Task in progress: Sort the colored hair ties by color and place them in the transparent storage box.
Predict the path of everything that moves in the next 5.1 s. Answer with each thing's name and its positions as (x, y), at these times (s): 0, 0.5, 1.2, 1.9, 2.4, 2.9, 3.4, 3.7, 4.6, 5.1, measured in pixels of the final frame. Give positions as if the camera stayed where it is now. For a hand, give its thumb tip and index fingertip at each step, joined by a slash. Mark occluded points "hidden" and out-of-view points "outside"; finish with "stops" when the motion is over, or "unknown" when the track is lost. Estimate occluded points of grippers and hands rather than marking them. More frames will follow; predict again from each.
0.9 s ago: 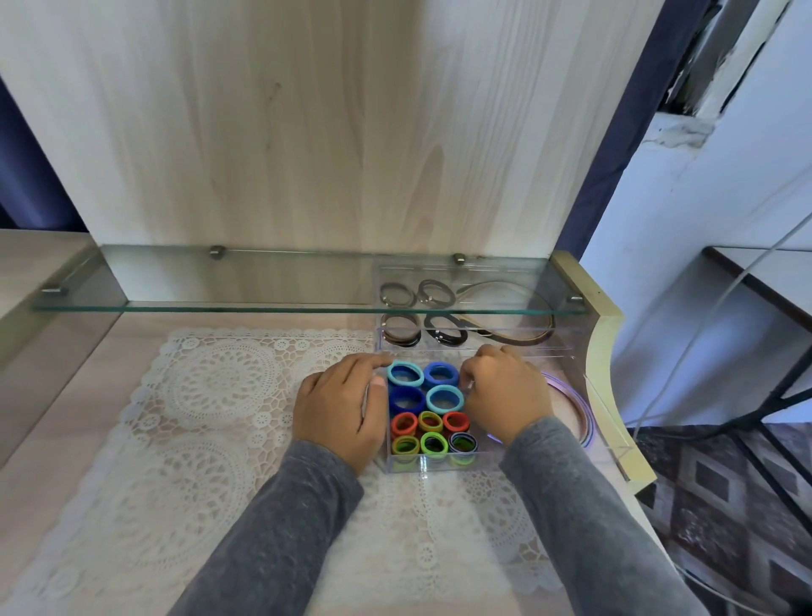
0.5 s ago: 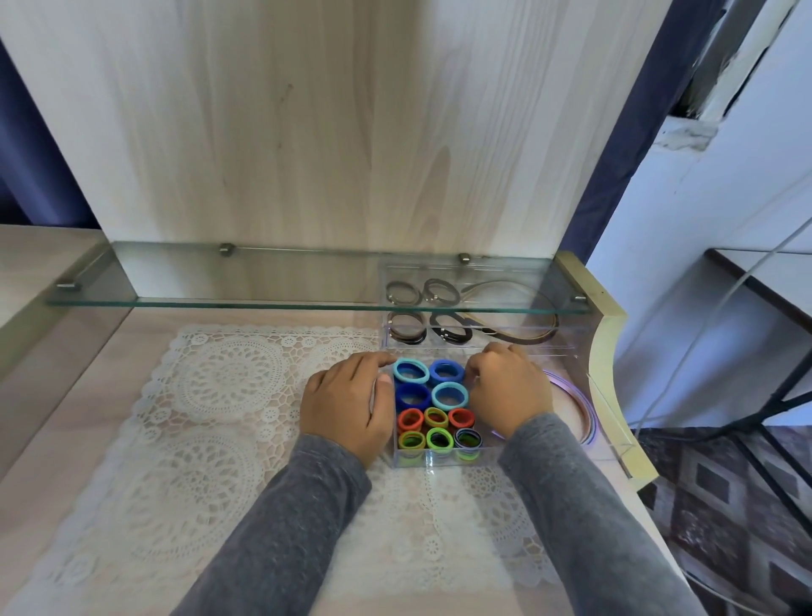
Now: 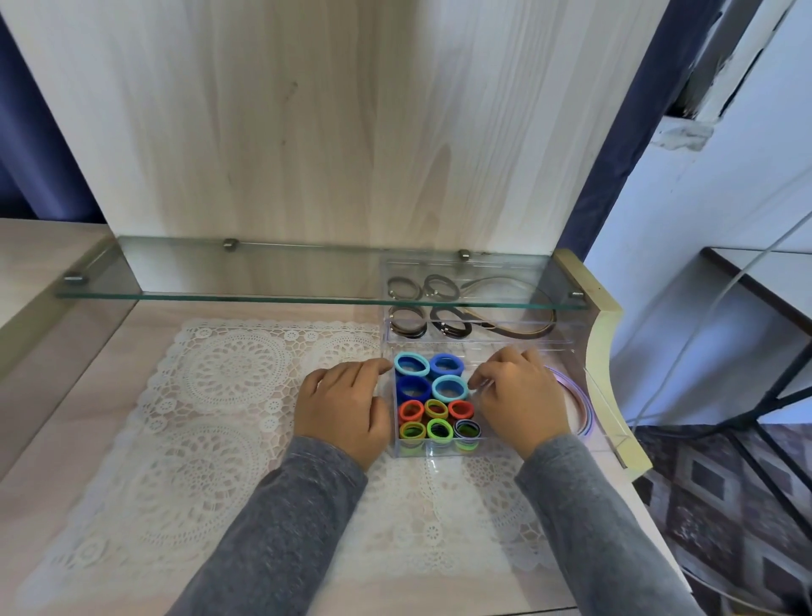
clear plastic drawer with hair ties and headbands: (491, 403) (491, 403) (491, 403) (491, 403) (491, 403) (494, 403) (491, 397) (488, 391) (472, 344) (469, 336)
left hand: (374, 397)/(385, 372) (384, 405)/(386, 358) (379, 403)/(379, 360) (373, 429)/(378, 384) (402, 454)/(390, 390) (402, 443)/(391, 394) (394, 432)/(386, 388) (394, 421)/(384, 377) (392, 358)/(378, 363) (389, 349)/(374, 302)
right hand: (484, 380)/(469, 379) (491, 389)/(472, 387) (493, 401)/(482, 407) (510, 412)/(488, 420) (574, 415)/(607, 396) (538, 454)/(594, 394) (541, 441)/(589, 399) (535, 431)/(584, 391) (505, 374)/(558, 362) (485, 356)/(558, 331)

